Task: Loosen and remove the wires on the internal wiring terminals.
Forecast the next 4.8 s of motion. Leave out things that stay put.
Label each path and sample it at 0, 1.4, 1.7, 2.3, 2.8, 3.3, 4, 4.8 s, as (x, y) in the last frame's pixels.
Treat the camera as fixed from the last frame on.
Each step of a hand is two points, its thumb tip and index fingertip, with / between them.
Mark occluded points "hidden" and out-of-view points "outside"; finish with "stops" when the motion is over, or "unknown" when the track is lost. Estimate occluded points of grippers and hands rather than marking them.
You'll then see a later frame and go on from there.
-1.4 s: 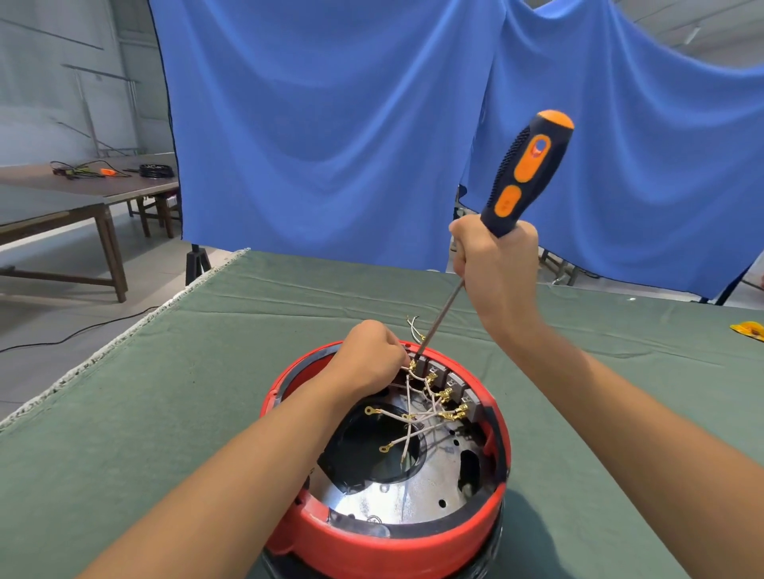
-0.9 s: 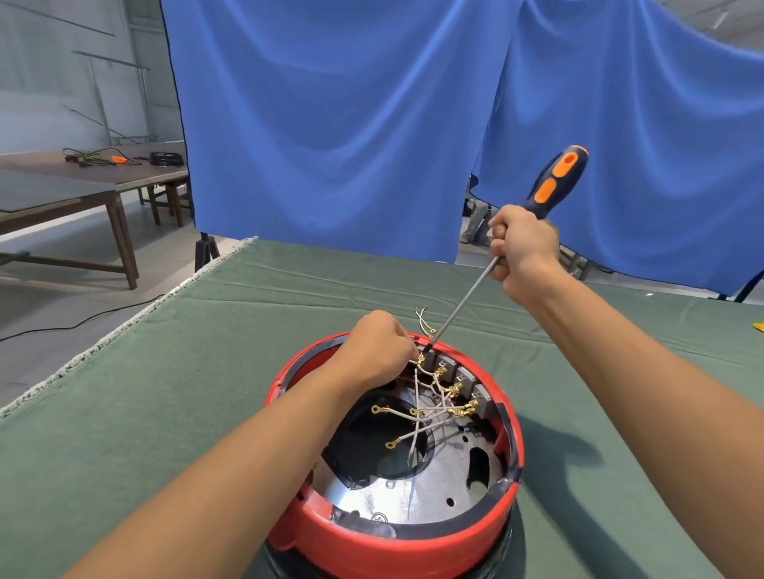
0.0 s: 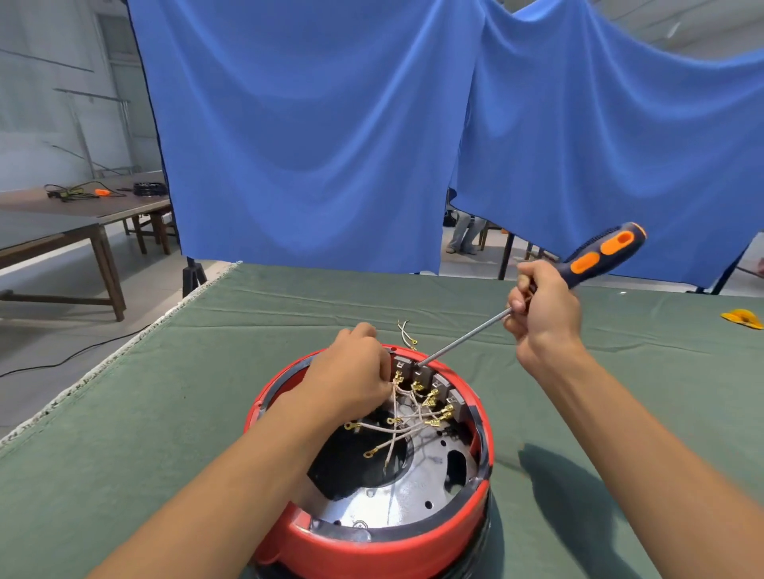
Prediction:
black and orange screwdriver: (552, 282) (475, 342) (492, 340) (518, 384) (545, 361) (569, 298) (527, 297) (520, 276)
red and black round cooker body: (370, 468) (370, 468) (370, 468) (358, 448) (366, 419) (360, 431) stops
white wire with brass terminals: (382, 427) (443, 300) (447, 318) (475, 341) (497, 353) (527, 355) stops
white wire with brass terminals: (394, 432) (394, 432) (394, 432) (394, 432) (394, 432) (392, 415) (390, 396) (390, 400)
left hand: (386, 379)/(388, 386) (424, 294)/(427, 300) (411, 298)/(409, 322) (417, 352)/(407, 360) (428, 346)/(431, 352) (396, 340)/(399, 344) (380, 360)/(393, 370) (393, 361)/(396, 371)
right hand: (517, 267)/(528, 287) (425, 346)/(437, 350) (464, 339)/(468, 342) (522, 381)/(521, 379) (527, 355)/(549, 356) (546, 281)/(563, 320) (516, 267)/(516, 289) (517, 250)/(511, 267)

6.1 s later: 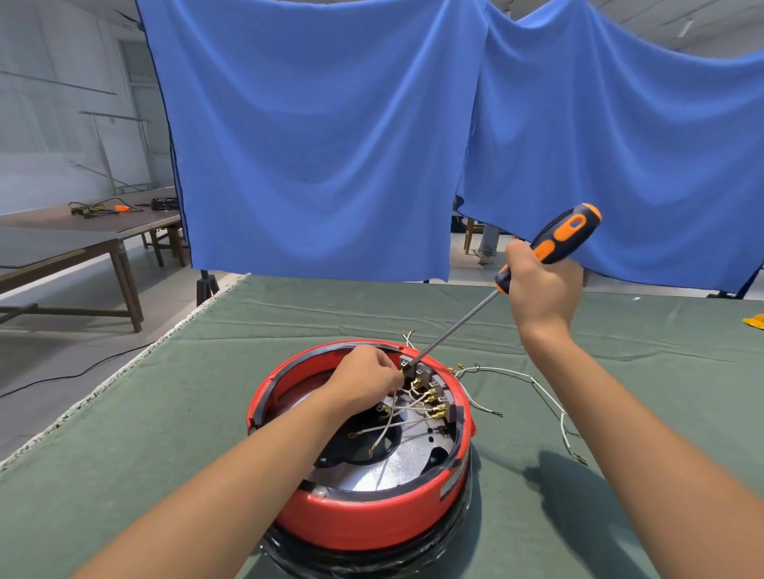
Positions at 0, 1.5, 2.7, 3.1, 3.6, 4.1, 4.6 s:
black and orange screwdriver: (513, 275) (501, 274) (525, 307) (525, 293) (500, 307) (495, 309) (514, 382)
white wire with brass terminals: (389, 418) (386, 420) (361, 415) (361, 382) (391, 340) (455, 297) (485, 367)
left hand: (398, 380)/(401, 388) (394, 375)/(394, 387) (389, 348)/(386, 361) (378, 325)/(384, 334) (381, 308)/(383, 310) (434, 289)/(439, 295) (386, 347)/(410, 352)
right hand: (513, 250)/(506, 269) (493, 253)/(497, 273) (516, 282)/(510, 301) (527, 247)/(523, 280) (456, 299)/(468, 279) (453, 308)/(464, 292) (510, 390)/(496, 364)

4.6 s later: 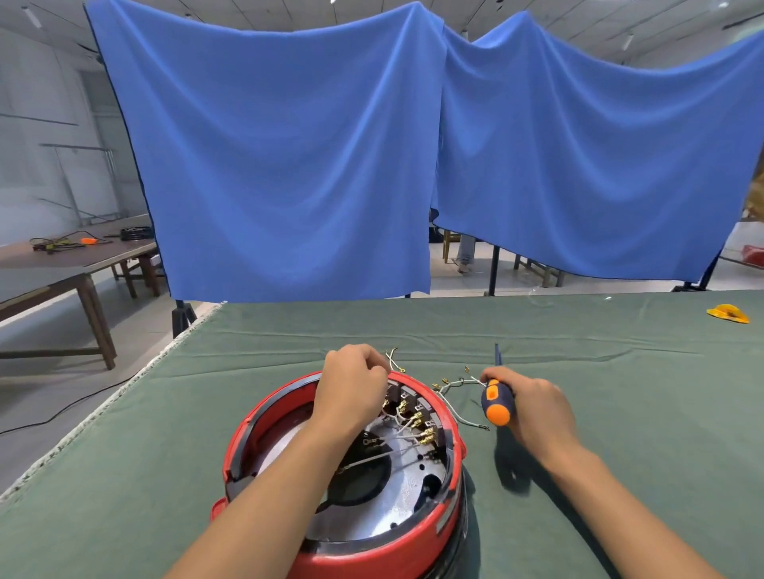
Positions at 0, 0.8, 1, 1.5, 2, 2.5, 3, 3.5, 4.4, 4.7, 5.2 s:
black and orange screwdriver: (498, 394) (533, 329) (556, 311) (532, 329) (507, 351) (499, 302) (507, 296) (495, 316) (476, 340) (475, 343) (456, 345)
white wire with brass terminals: (468, 382) (491, 420) stops
left hand: (367, 371)/(392, 374) (391, 377)/(388, 377) (388, 365)/(381, 369) (371, 385)/(382, 394) (382, 392)/(400, 394) (375, 397)/(398, 393) stops
right hand: (495, 402)/(479, 377) (523, 302)/(512, 334) (557, 284)/(528, 297) (521, 291)/(515, 310) (495, 324)/(490, 342) (495, 281)/(486, 297) (506, 270)/(494, 287) (486, 288)/(485, 305) (464, 309)/(460, 326) (459, 311)/(457, 325) (436, 316)/(453, 338)

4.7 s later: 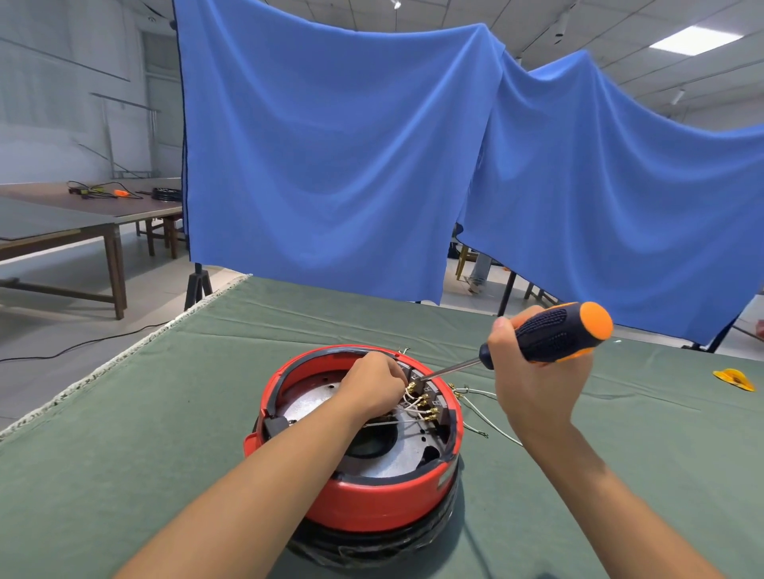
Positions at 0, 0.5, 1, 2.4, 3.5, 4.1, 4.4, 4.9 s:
black and orange screwdriver: (507, 349) (488, 348) (512, 301) (534, 330) (584, 363) (529, 341) (530, 336) (521, 340)
left hand: (388, 387)/(411, 389) (389, 387)/(411, 390) (388, 387)/(409, 389) (389, 388)/(411, 389) (418, 392)/(418, 394) (394, 381)/(392, 390) (400, 381)/(405, 391) (394, 391)/(407, 393)
right hand: (497, 317)/(493, 330) (474, 318)/(485, 341) (508, 278)/(502, 296) (543, 307)/(534, 321) (591, 334)/(580, 350) (529, 312)/(521, 331) (529, 309)/(527, 329) (525, 309)/(522, 335)

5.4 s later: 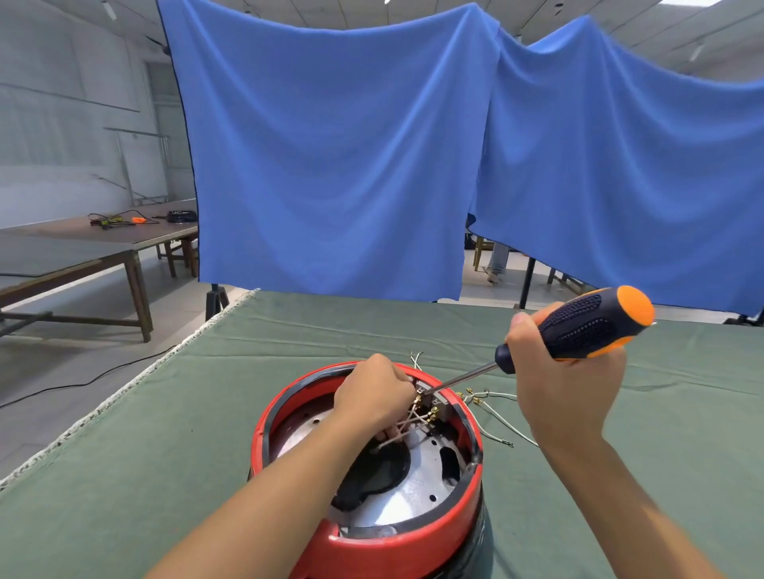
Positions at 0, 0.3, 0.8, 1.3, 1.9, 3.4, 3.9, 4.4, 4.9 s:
black and orange screwdriver: (525, 351) (526, 332) (518, 283) (527, 334) (535, 300) (548, 355) (530, 309) (563, 334) (569, 358)
short white wire with brass terminals: (400, 427) (399, 437) (415, 418) (413, 420) (416, 419) (415, 418) (416, 419) (411, 427) (397, 437)
left hand: (394, 395)/(404, 411) (396, 395)/(412, 400) (393, 393)/(410, 395) (395, 391)/(410, 400) (396, 394)/(409, 403) (394, 397)/(406, 409) (394, 396)/(406, 408) (405, 395)/(397, 416) (406, 401)/(406, 410)
right hand: (519, 319)/(520, 347) (519, 304)/(523, 328) (514, 258)/(516, 281) (522, 301)/(526, 327) (539, 275)/(525, 293) (546, 319)/(541, 341) (525, 283)/(518, 306) (565, 302)/(546, 317) (585, 327)/(563, 346)

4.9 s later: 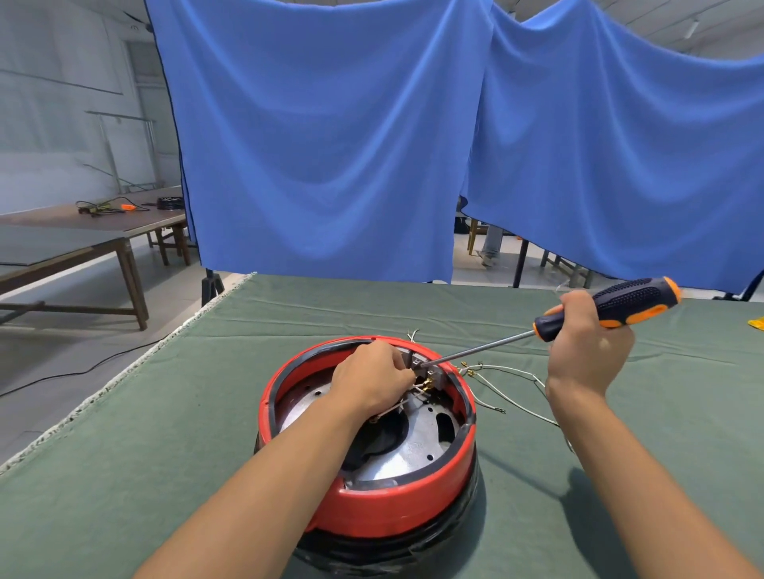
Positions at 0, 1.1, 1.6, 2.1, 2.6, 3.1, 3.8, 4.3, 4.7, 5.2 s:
black and orange screwdriver: (556, 325) (622, 316) (625, 329) (604, 314) (575, 317) (554, 324) (513, 304) (508, 262) (505, 322) (517, 281)
red and black round cooker body: (368, 443) (368, 443) (368, 443) (346, 432) (354, 429) (353, 427) (362, 433) stops
short white wire with brass terminals: (395, 406) (511, 394) (523, 397) (499, 393) stops
left hand: (404, 372)/(404, 381) (508, 378)/(516, 386) (517, 370)/(526, 377) (411, 331)/(410, 346) (387, 349)/(383, 355) (388, 364)/(390, 378) (382, 363)/(397, 366) stops
right hand: (572, 295)/(551, 313) (643, 292)/(622, 308) (646, 312)/(626, 323) (624, 285)/(602, 304) (590, 285)/(569, 306) (558, 291)/(541, 313) (513, 278)/(507, 299) (508, 235)/(500, 255) (500, 287)/(498, 312) (517, 254)/(504, 271)

